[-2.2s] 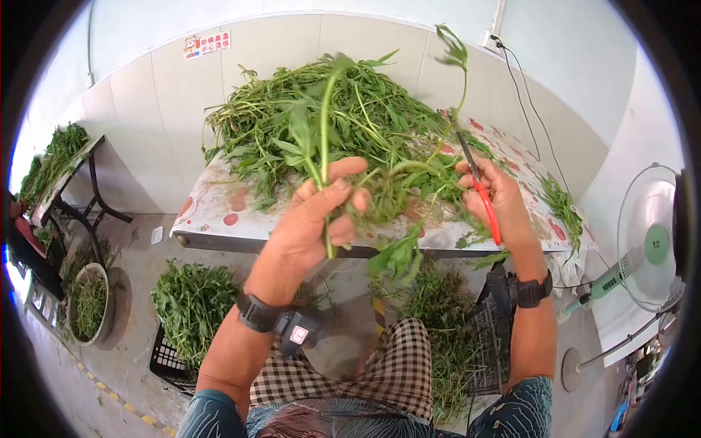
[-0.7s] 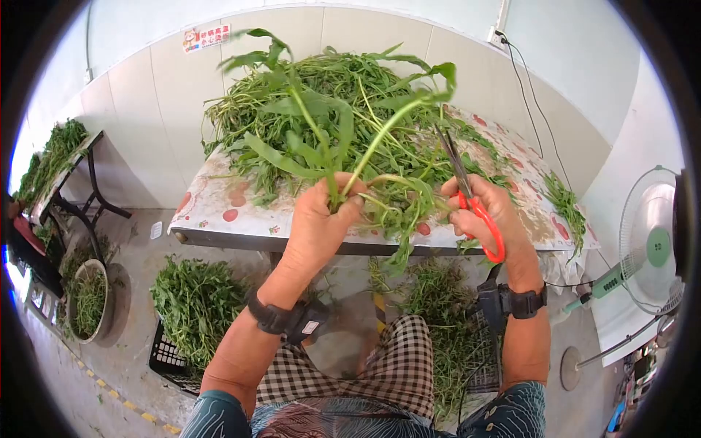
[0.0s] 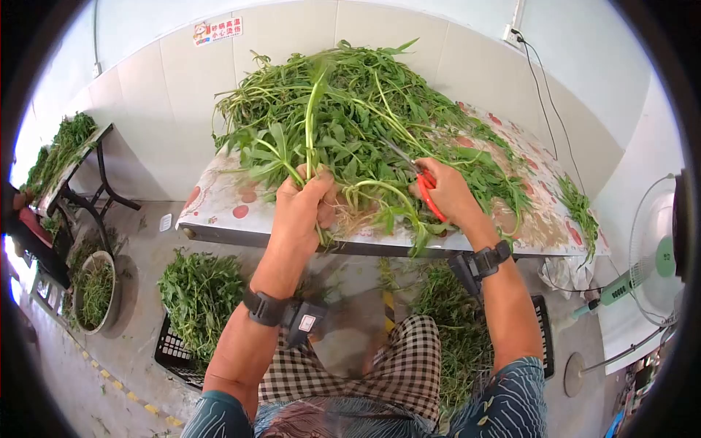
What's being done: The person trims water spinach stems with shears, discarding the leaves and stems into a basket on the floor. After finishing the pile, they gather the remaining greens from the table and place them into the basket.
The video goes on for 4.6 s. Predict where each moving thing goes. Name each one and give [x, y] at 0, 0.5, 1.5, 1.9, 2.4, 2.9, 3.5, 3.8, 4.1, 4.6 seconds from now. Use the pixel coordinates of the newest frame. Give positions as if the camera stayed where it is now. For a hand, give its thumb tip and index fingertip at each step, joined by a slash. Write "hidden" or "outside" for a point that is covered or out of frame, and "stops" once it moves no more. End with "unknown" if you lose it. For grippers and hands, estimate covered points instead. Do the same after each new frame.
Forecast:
red-handled shears: [422, 178] [529, 178] [406, 254] [403, 248] [404, 251] [400, 245] [412, 255] [415, 271] [402, 268] [392, 257]
long water spinach stem with roots: [389, 188] [427, 183] [435, 195] [437, 196] [436, 202] [437, 202] [440, 195] [437, 195] stops
left hand: [326, 173]/[325, 172] [332, 172]/[334, 179] [333, 173]/[336, 173] [335, 176]/[338, 177] [341, 180]/[342, 179] [339, 178]/[340, 177] [328, 173]/[332, 172] [325, 171]/[330, 174] [323, 174]/[328, 175] [320, 177]/[327, 177]
right hand: [413, 184]/[418, 162] [546, 175]/[508, 143] [408, 250]/[381, 259] [405, 240]/[380, 254] [403, 248]/[381, 260] [405, 236]/[376, 254] [416, 248]/[386, 262] [418, 265]/[391, 276] [409, 262]/[382, 279] [395, 246]/[373, 274]

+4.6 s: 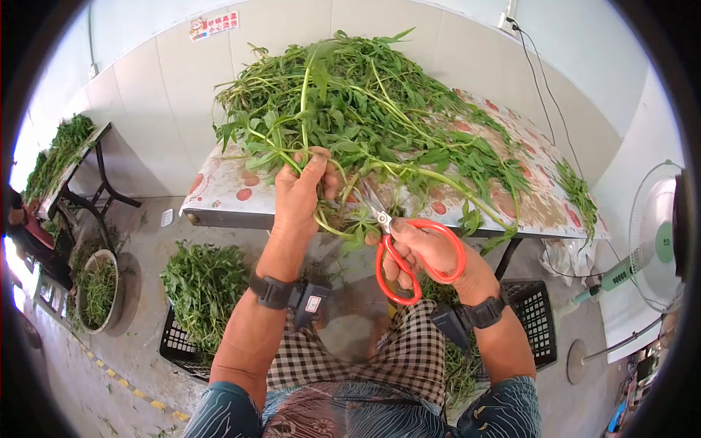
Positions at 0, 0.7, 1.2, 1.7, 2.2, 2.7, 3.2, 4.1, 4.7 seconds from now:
red-handled shears: [393, 230] [393, 230] [393, 234] [399, 240] [393, 237] [390, 224] [397, 228] [452, 240] [465, 285]
small bunch of water spinach shoots: [298, 149] [295, 150] [296, 150] [293, 150] [294, 150] [292, 151] [294, 151] [297, 157] [282, 183]
long water spinach stem with roots: [433, 174] [430, 175] [431, 178] [431, 174] [431, 174] [433, 178] [435, 178] [430, 186] [420, 202]
left hand: [321, 156]/[328, 156] [319, 154]/[326, 154] [319, 155]/[327, 157] [316, 154]/[323, 156] [316, 154]/[323, 157] [317, 156]/[322, 157] [316, 156]/[322, 157] [323, 166]/[329, 166] [307, 190]/[313, 184]
right hand: [396, 218]/[375, 249] [403, 217]/[377, 250] [402, 226]/[385, 269] [410, 218]/[378, 254] [400, 217]/[376, 259] [393, 209]/[391, 256] [415, 214]/[388, 257] [455, 235]/[426, 244] [482, 287]/[443, 281]

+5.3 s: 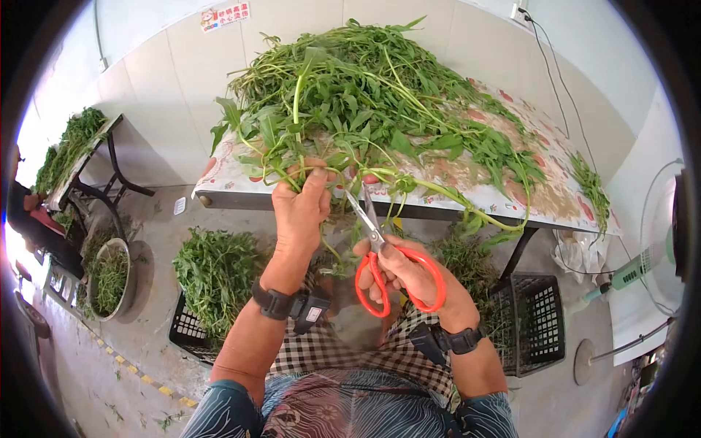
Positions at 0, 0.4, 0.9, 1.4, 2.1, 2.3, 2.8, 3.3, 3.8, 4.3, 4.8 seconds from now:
red-handled shears: [382, 251] [375, 223] [387, 250] [364, 245] [385, 228] [425, 187] [454, 139] [469, 195] [460, 282] [465, 258] [462, 255]
small bunch of water spinach shoots: [291, 166] [292, 166] [289, 161] [289, 164] [295, 157] [299, 141] [304, 140] [307, 145] [316, 156] [367, 182] [387, 227]
long water spinach stem with roots: [436, 188] [434, 187] [425, 185] [431, 185] [438, 183] [451, 173] [481, 129] [485, 174] [445, 250] [455, 280] [464, 275]
left hand: [319, 169]/[321, 165] [321, 172]/[324, 169] [319, 168]/[320, 165] [319, 169]/[318, 166] [328, 169]/[327, 167] [329, 147]/[332, 147] [323, 151]/[330, 153] [331, 160]/[336, 157] [336, 166]/[341, 165] [388, 202]/[391, 200] [405, 252]/[407, 261]
right hand: [384, 243]/[362, 254] [374, 212]/[355, 226] [415, 237]/[360, 246] [368, 234]/[344, 249] [377, 232]/[374, 243] [421, 177]/[407, 190] [446, 127]/[440, 142] [467, 200]/[449, 198] [459, 270]/[438, 271] [461, 261]/[449, 250] [458, 255]/[441, 251]

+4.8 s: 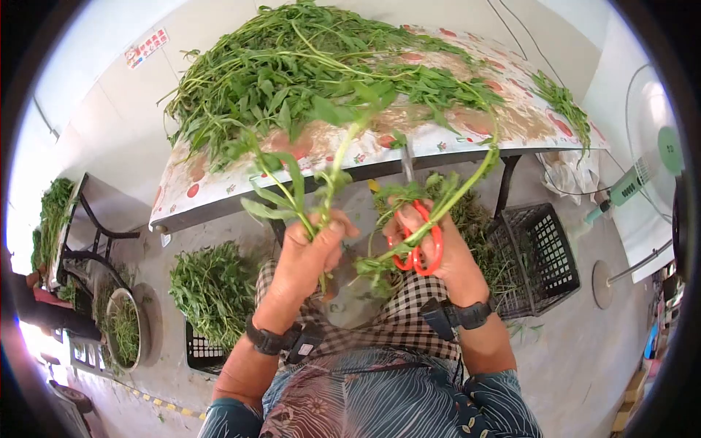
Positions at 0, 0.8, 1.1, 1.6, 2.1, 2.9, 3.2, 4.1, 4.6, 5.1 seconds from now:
red-handled shears: [414, 208] [428, 233] [465, 228] [491, 189] [311, 110] [331, 163] [320, 177] [321, 220] [328, 221] [318, 230]
small bunch of water spinach shoots: [312, 203] [207, 190] [207, 186] [212, 143] [198, 155] [254, 216] [257, 216] [240, 219] [232, 221] [218, 222]
long water spinach stem with roots: [422, 230] [261, 197] [254, 192] [248, 138] [223, 157] [225, 174] [222, 176] [208, 185] [206, 188] [197, 187]
left hand: [338, 223]/[347, 231] [214, 191]/[223, 188] [212, 190]/[222, 184] [227, 137]/[238, 138] [214, 160]/[225, 155] [281, 234]/[293, 233] [278, 234]/[299, 231] [262, 234]/[277, 236] [252, 232]/[268, 233] [231, 238]/[256, 240]
right hand: [404, 210]/[393, 209] [413, 241]/[415, 226] [465, 222]/[455, 212] [469, 186]/[480, 169] [327, 122]/[314, 95] [317, 181]/[317, 157] [300, 194]/[306, 170] [304, 227]/[314, 232] [318, 230]/[320, 224] [316, 225]/[313, 239]

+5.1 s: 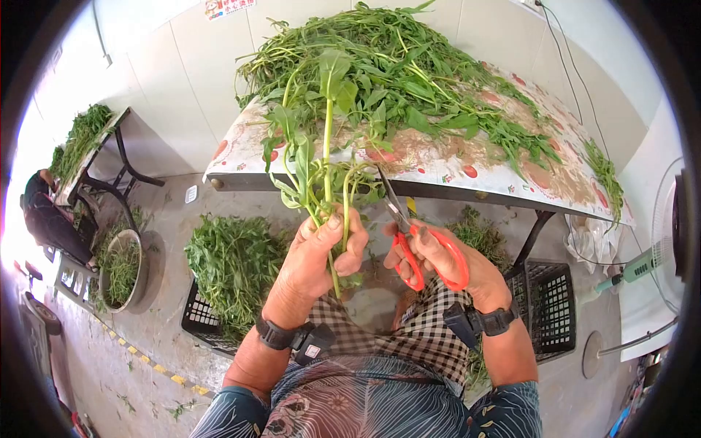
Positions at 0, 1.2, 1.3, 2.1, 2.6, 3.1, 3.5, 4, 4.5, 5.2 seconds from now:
red-handled shears: [409, 232] [437, 260] [460, 249] [449, 234] [483, 235] [519, 231] [432, 263] [483, 255] [429, 272] [389, 309]
small bunch of water spinach shoots: [320, 195] [336, 218] [339, 217] [402, 239] [352, 220] [338, 218] [376, 220] [342, 218] [270, 197] [272, 206]
long water spinach stem with roots: [286, 153] [294, 161] [297, 160] [282, 181] stops
left hand: [332, 215]/[354, 225] [346, 276]/[361, 287] [349, 268]/[368, 281] [419, 269]/[427, 270] [373, 250]/[381, 248] [355, 240]/[370, 253] [397, 242]/[415, 243] [360, 235]/[372, 246] [274, 205]/[297, 220] [277, 211]/[303, 233]
right hand: [419, 227]/[392, 239] [438, 270]/[420, 255] [461, 265]/[440, 239] [432, 247]/[437, 217] [461, 238]/[473, 218] [500, 218]/[516, 209] [409, 271]/[430, 241] [462, 252]/[473, 238] [409, 289]/[406, 252] [374, 326]/[366, 290]

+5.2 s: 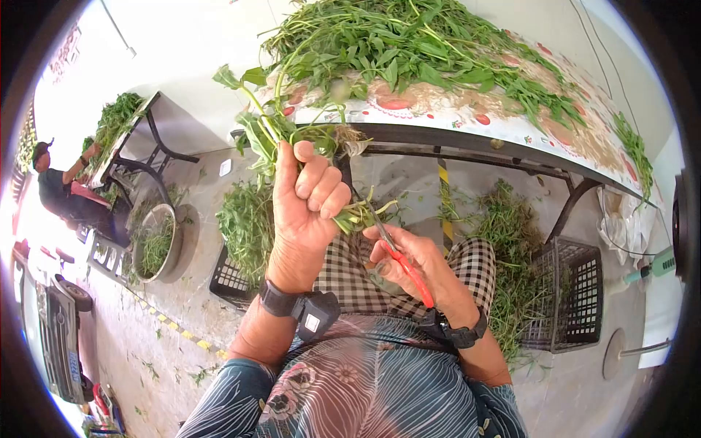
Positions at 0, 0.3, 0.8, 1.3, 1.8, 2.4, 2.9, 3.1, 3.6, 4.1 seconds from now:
red-handled shears: [395, 252] [395, 250] [444, 222] [461, 217] [496, 221] [479, 242] [473, 242] [470, 240] [462, 241] [448, 236]
small bunch of water spinach shoots: [274, 137] [277, 137] [258, 132] [348, 193] [185, 193] [245, 261] [199, 287] [195, 286] [216, 284] [217, 289]
left hand: [280, 144]/[299, 157] [285, 144]/[304, 156] [267, 155]/[287, 172] [351, 235]/[357, 266] [189, 212]/[199, 228] [251, 265]/[252, 272] [204, 288]/[215, 288] [206, 286]/[213, 286] [227, 286]/[232, 288] [229, 292]/[233, 295]
right hand: [378, 268]/[373, 231] [378, 266]/[372, 241] [434, 232]/[424, 218] [453, 223]/[442, 205] [492, 216]/[481, 208] [478, 231]/[471, 230] [472, 227]/[464, 226] [469, 225]/[462, 225] [458, 224]/[454, 227] [441, 219]/[441, 220]

